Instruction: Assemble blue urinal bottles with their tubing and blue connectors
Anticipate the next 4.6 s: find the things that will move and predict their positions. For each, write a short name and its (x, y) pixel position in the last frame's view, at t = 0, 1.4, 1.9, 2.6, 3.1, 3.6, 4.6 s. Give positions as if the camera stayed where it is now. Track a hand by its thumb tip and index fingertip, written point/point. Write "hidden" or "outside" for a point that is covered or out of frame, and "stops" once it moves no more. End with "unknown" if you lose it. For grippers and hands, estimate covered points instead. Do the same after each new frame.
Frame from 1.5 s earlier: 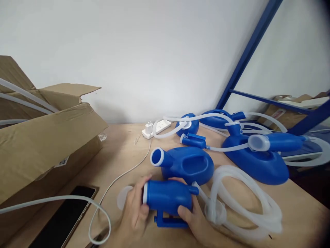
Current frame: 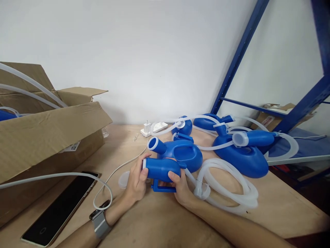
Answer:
small blue urinal cup with handle: (162, 170) (161, 172) (163, 174) (164, 166) (164, 169) (163, 172) (149, 172)
translucent round cap: (124, 180) (124, 180) (124, 180) (133, 172) (146, 169) (145, 170) (132, 170)
left hand: (146, 166)/(151, 156) (151, 175)/(150, 158) (158, 183)/(156, 155) (135, 177)/(141, 166) (151, 170)/(151, 152) (152, 177)/(150, 157) (145, 161)/(143, 152)
right hand: (168, 169)/(168, 156) (167, 171)/(166, 157) (168, 171)/(166, 159) (172, 163)/(170, 157) (170, 168)/(167, 154) (167, 170)/(167, 156) (161, 162)/(145, 184)

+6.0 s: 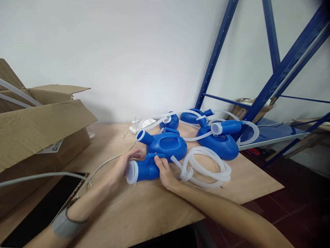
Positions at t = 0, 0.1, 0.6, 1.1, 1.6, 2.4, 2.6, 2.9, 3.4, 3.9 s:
small blue urinal cup with handle: (147, 169) (149, 168) (149, 169) (150, 168) (150, 168) (150, 175) (150, 177) (151, 179) (150, 180) (149, 182)
translucent round cap: (131, 172) (134, 169) (137, 171) (136, 170) (136, 169) (138, 177) (135, 180) (137, 183) (137, 188) (138, 190)
left hand: (140, 147)/(144, 152) (144, 147)/(143, 155) (147, 149)/(140, 157) (146, 147)/(143, 159) (143, 146)/(136, 157) (145, 159)/(136, 169) (146, 160)/(135, 169) (148, 162)/(137, 172) (149, 163)/(137, 174) (151, 163)/(138, 174)

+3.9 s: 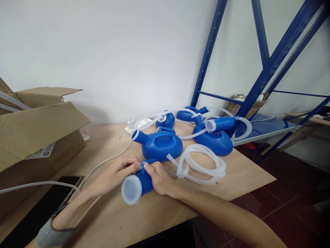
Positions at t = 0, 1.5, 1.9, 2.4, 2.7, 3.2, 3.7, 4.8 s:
small blue urinal cup with handle: (143, 181) (116, 149) (119, 153) (124, 161) (122, 164) (120, 157) (116, 154) (121, 158)
translucent round cap: (131, 190) (94, 151) (95, 158) (101, 167) (97, 172) (98, 164) (93, 164) (99, 168)
translucent tubing with lid: (201, 164) hidden (180, 168) (181, 169) (178, 172) (178, 171) stops
left hand: (144, 163)/(132, 174) (107, 144)/(106, 141) (109, 152)/(104, 146) (127, 166)/(107, 154) (127, 169)/(104, 157) (122, 160)/(102, 152) (117, 156)/(97, 152) (123, 163)/(102, 154)

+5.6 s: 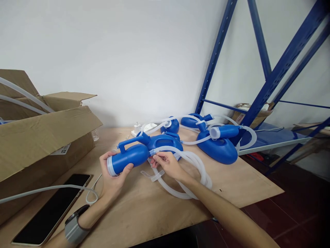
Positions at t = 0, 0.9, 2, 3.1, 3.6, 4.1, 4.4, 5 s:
small blue urinal cup with handle: (129, 158) (129, 157) (132, 158) (131, 160) (123, 155) (97, 140) (98, 142) (106, 148)
translucent round cap: (110, 166) (111, 164) (114, 167) (113, 169) (106, 163) (78, 153) (83, 154) (100, 156)
translucent tubing with lid: (183, 173) (182, 173) (182, 173) (182, 172) (183, 172) (183, 122) (168, 122) (148, 118)
left hand: (131, 162)/(114, 155) (130, 160)/(114, 153) (134, 163)/(117, 156) (134, 164)/(117, 156) (128, 158)/(108, 151) (94, 139)/(82, 146) (98, 140)/(84, 149) (113, 152)/(95, 149)
right hand: (151, 155)/(150, 162) (153, 154)/(150, 155) (153, 154)/(152, 145) (153, 154)/(151, 149) (152, 174)/(157, 172) (196, 167)/(178, 163) (176, 135)/(173, 136) (148, 131)/(146, 131)

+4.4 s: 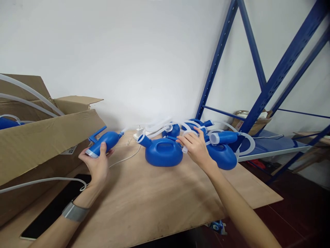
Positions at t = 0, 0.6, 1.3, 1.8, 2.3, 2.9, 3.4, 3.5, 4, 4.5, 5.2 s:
small blue urinal cup with handle: (105, 143) (111, 149) (115, 154) stops
translucent round cap: (91, 154) (104, 157) (104, 162) (104, 167) stops
translucent tubing with lid: (170, 127) (152, 122) (150, 125) (143, 124) (128, 123) (128, 127) (128, 126) (130, 126) stops
large blue urinal bottle: (163, 152) (163, 152) (163, 152) (163, 152) (156, 149) (159, 151) (162, 154) (163, 156) (163, 156) (167, 157) (167, 158)
left hand: (105, 142)/(91, 149) (116, 154)/(100, 150) (140, 137)/(141, 137) (144, 126)/(147, 131) (135, 125)/(133, 121) (142, 137)/(141, 132) (147, 141)/(147, 131) (148, 140)/(148, 131) (149, 141)/(150, 136) (153, 145)/(148, 134) (153, 145)/(151, 134)
right hand: (177, 140)/(175, 140) (151, 134)/(149, 134) (157, 120)/(160, 118) (135, 149)/(137, 141) (144, 144)/(144, 123) (148, 146)/(147, 138) (149, 147)/(148, 141) (149, 147)/(150, 141) (150, 143)/(148, 141) (155, 141)/(151, 142) (156, 142)/(153, 146)

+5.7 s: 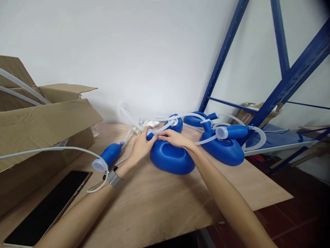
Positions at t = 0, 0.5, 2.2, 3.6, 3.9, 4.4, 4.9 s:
small blue urinal cup with handle: (109, 155) (109, 155) (109, 155) (137, 157) (140, 160) (148, 160) (137, 151)
translucent round cap: (99, 165) (99, 165) (99, 165) (129, 172) (134, 174) (144, 173) (126, 161)
translucent tubing with lid: (128, 117) (129, 118) (133, 118) (146, 122) (143, 123) stops
large blue urinal bottle: (172, 156) (173, 156) (177, 156) (183, 156) (184, 157) (184, 157) (184, 161)
left hand: (157, 134)/(154, 126) (157, 134)/(153, 126) (152, 144)/(143, 123) (142, 155)/(136, 147) (143, 156)/(138, 149) (143, 160)/(142, 148) (125, 151)/(133, 145)
right hand: (157, 137)/(154, 141) (159, 138)/(154, 140) (163, 138)/(158, 137) (166, 146)/(165, 137) (165, 145)/(166, 137) (168, 145)/(164, 136) (184, 149)/(180, 143)

